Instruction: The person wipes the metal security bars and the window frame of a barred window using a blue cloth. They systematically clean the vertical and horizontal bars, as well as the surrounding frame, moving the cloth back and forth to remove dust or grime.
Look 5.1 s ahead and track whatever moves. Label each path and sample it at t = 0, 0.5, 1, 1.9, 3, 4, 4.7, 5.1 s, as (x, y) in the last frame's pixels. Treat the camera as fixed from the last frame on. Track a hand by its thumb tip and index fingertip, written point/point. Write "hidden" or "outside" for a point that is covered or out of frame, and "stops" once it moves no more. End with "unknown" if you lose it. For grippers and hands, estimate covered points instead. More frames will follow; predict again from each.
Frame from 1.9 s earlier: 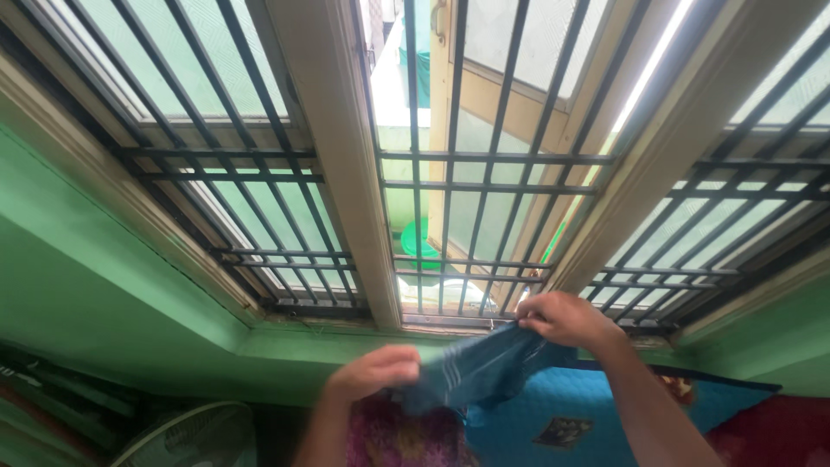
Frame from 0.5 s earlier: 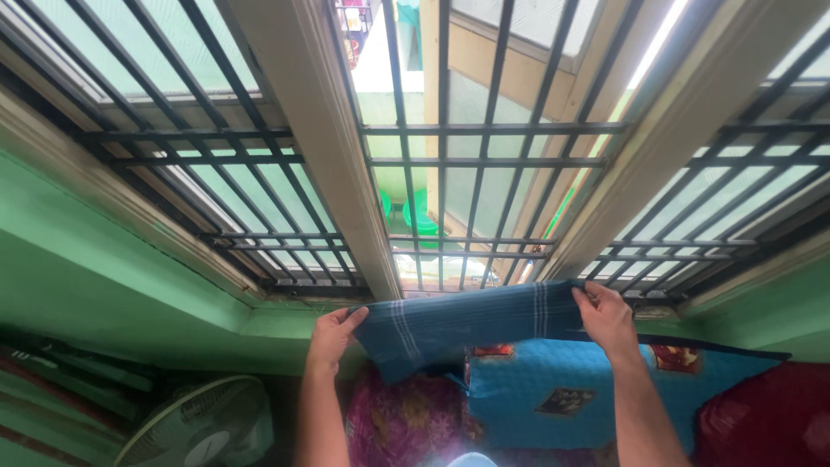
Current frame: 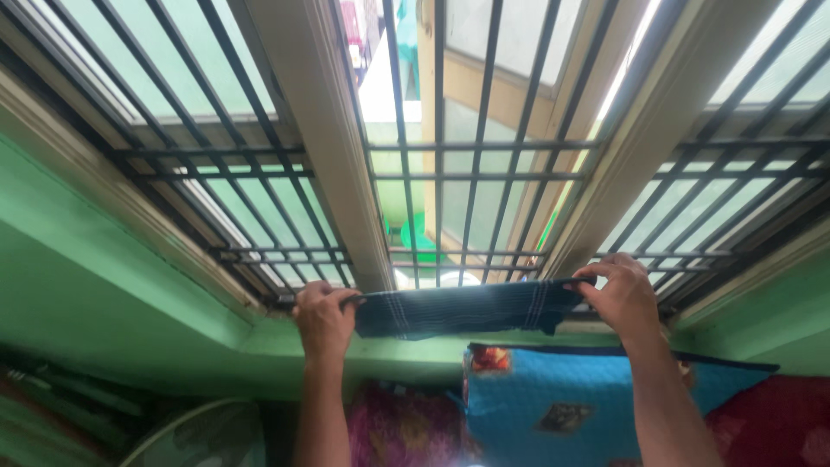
blue cloth with white stripes: (467, 310) (465, 292) (430, 329) (482, 294) (372, 242) (417, 247) (416, 211) (418, 247)
left hand: (357, 303)/(354, 286) (392, 307)/(369, 301) (447, 311)/(446, 270) (399, 320)/(394, 314) (395, 242)/(399, 220) (434, 253)/(428, 235) (436, 219)/(435, 193) (434, 260)/(425, 232)
right hand: (574, 284)/(577, 269) (543, 307)/(544, 299) (488, 348)/(497, 309) (573, 277)/(579, 268) (388, 251)/(385, 229) (411, 277)/(431, 230) (407, 242)/(423, 195) (423, 255)/(430, 241)

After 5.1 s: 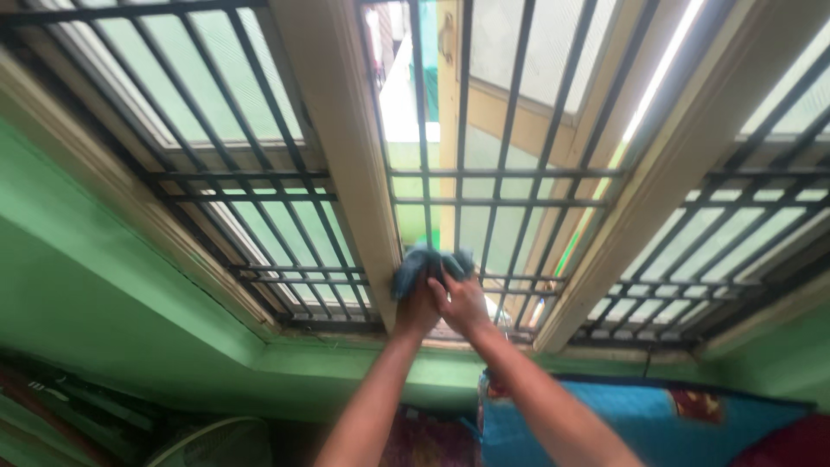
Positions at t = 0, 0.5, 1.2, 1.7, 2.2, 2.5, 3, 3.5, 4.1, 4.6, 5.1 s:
blue cloth with white stripes: (429, 266) (446, 220) (440, 223) (479, 214) (529, 227) (488, 230) (518, 276) (505, 233) (497, 236) (490, 274) (489, 228)
left hand: (446, 278)/(436, 250) (402, 237)/(423, 207) (386, 237)/(417, 224) (426, 225)/(449, 233) (484, 231)/(499, 221) (508, 277)/(466, 222) (537, 279)/(529, 257) (503, 243)/(498, 233) (502, 233)/(497, 219) (486, 273)/(486, 260) (500, 229)/(497, 222)
right hand: (434, 274)/(441, 259) (549, 237)/(502, 214) (537, 252)/(497, 222) (557, 238)/(545, 193) (597, 243)/(589, 216) (549, 260)/(572, 211) (530, 270)/(526, 248) (546, 234)/(576, 217) (545, 238)/(546, 229) (538, 278)/(539, 266) (518, 224)/(516, 215)

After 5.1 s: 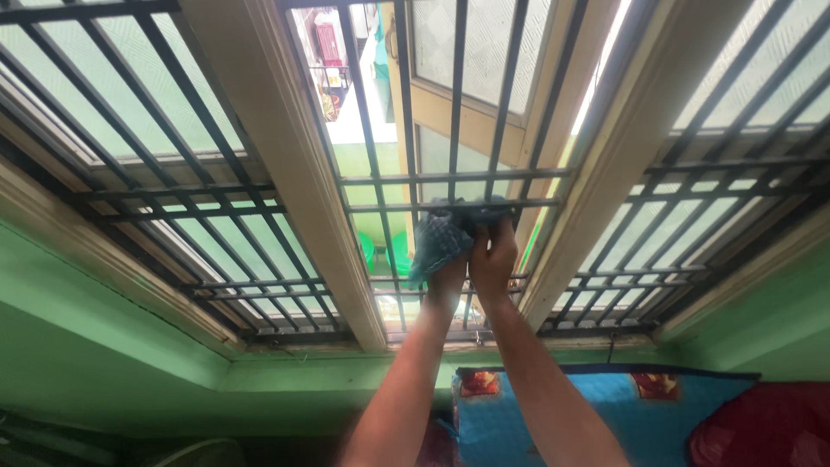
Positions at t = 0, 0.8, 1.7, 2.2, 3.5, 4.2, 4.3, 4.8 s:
blue cloth with white stripes: (454, 232) (449, 303) (424, 286) (425, 296) (417, 337) (423, 353) (429, 337) (424, 286)
left hand: (465, 233)/(461, 226) (451, 306)/(454, 291) (423, 300)/(418, 280) (430, 315)/(426, 298) (414, 308)/(410, 312) (396, 326)/(394, 326) (399, 330)/(394, 327) (419, 299)/(402, 278)
right hand: (482, 226)/(480, 218) (490, 314)/(490, 303) (439, 309)/(455, 271) (466, 311)/(468, 296) (482, 326)/(492, 316) (478, 337)/(479, 327) (490, 330)/(498, 322) (441, 301)/(456, 274)

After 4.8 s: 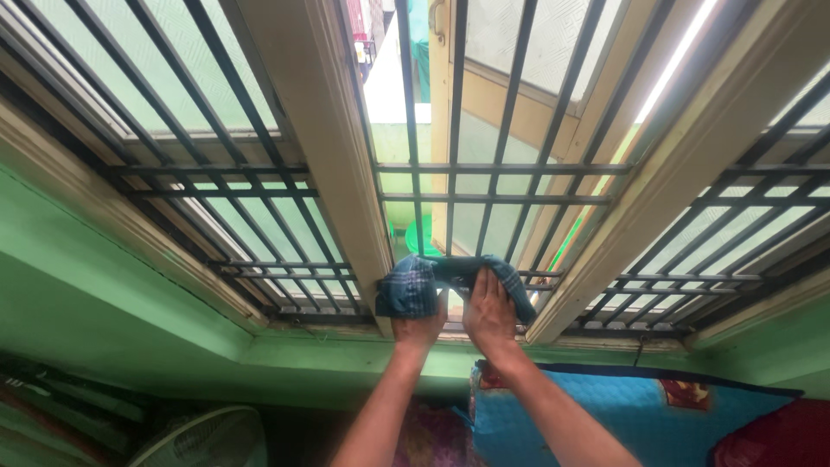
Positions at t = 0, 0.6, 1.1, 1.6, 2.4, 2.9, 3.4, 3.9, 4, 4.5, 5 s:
blue cloth with white stripes: (451, 276) (433, 279) (436, 276) (432, 277) (431, 258) (498, 264) (488, 271) (531, 283) (520, 273) (523, 283) (531, 290)
left hand: (447, 290)/(430, 267) (431, 302)/(418, 276) (431, 294)/(414, 261) (424, 291)/(410, 267) (412, 246)/(413, 251) (487, 273)/(479, 266) (472, 262)/(468, 269) (514, 289)/(509, 294) (512, 280)/(506, 282) (506, 303)/(503, 292) (535, 323)/(527, 308)
right hand: (468, 293)/(486, 266) (451, 298)/(458, 266) (450, 295)/(458, 268) (460, 283)/(454, 274) (442, 252)/(449, 253) (506, 274)/(512, 268) (505, 267)/(510, 265) (534, 293)/(535, 286) (534, 280)/(535, 277) (542, 301)/(541, 280) (550, 298)/(544, 280)

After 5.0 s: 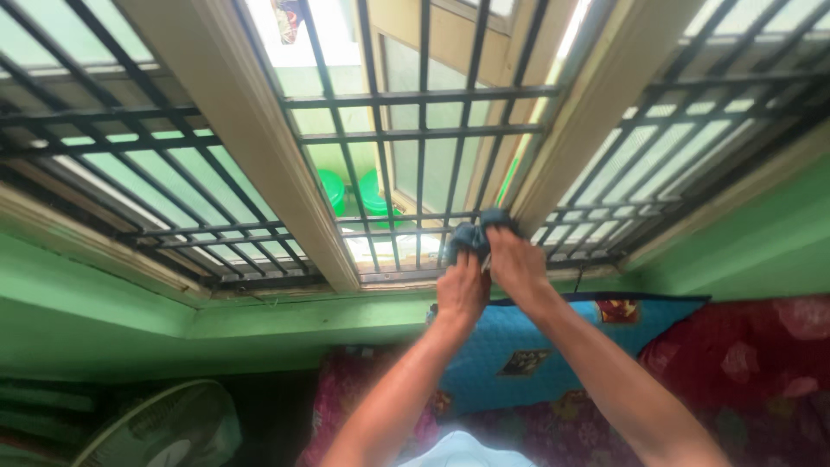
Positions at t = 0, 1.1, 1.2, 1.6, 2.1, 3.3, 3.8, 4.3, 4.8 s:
blue cloth with white stripes: (477, 237) (496, 200) (495, 200) (501, 193) (444, 198) (316, 187) (372, 190) (292, 206) (414, 176)
left hand: (482, 270)/(474, 256) (511, 243)/(505, 224) (507, 243)/(503, 228) (534, 256)/(512, 213) (506, 239)/(463, 208) (350, 236)/(304, 218) (376, 239)/(334, 223) (331, 241)/(290, 231) (413, 217)/(375, 198)
right hand: (496, 244)/(489, 226) (501, 220)/(508, 204) (499, 223)/(506, 207) (512, 210)/(522, 181) (472, 195)/(504, 148) (319, 191)/(320, 142) (392, 189)/(402, 147) (316, 199)/(316, 148) (445, 188)/(484, 138)

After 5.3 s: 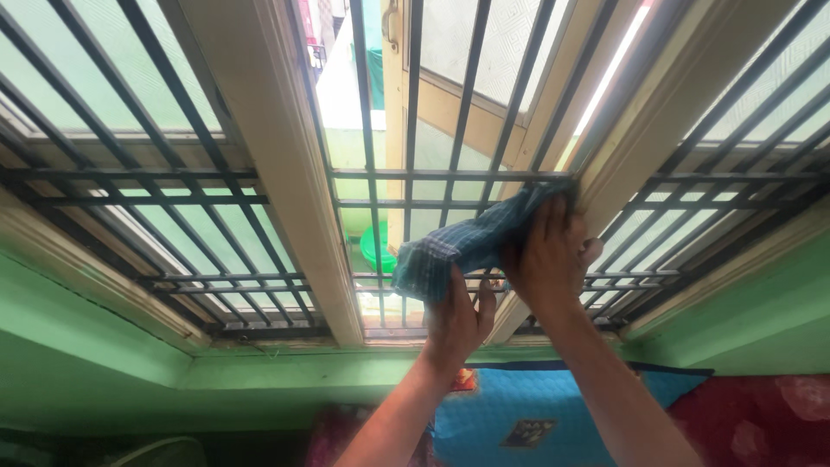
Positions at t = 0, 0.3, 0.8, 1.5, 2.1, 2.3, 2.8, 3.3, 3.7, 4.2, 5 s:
blue cloth with white stripes: (477, 239) (478, 238) (447, 300) (441, 291) (447, 292) (447, 287) (433, 298) (431, 290) (431, 288) (418, 306) (406, 296)
left hand: (486, 285)/(453, 256) (484, 287)/(447, 259) (442, 318)/(417, 299) (439, 308)/(418, 284) (446, 324)/(417, 291) (448, 315)/(419, 281) (438, 314)/(400, 293) (429, 314)/(398, 289) (432, 313)/(403, 288) (433, 324)/(399, 302) (405, 320)/(372, 287)
right hand: (506, 246)/(550, 196) (506, 251)/(542, 204) (457, 308)/(491, 288) (442, 309)/(464, 284) (459, 320)/(484, 288) (462, 300)/(485, 270) (444, 316)/(470, 292) (470, 276)/(475, 272) (466, 268)/(472, 270) (443, 313)/(449, 292) (415, 322)/(431, 286)

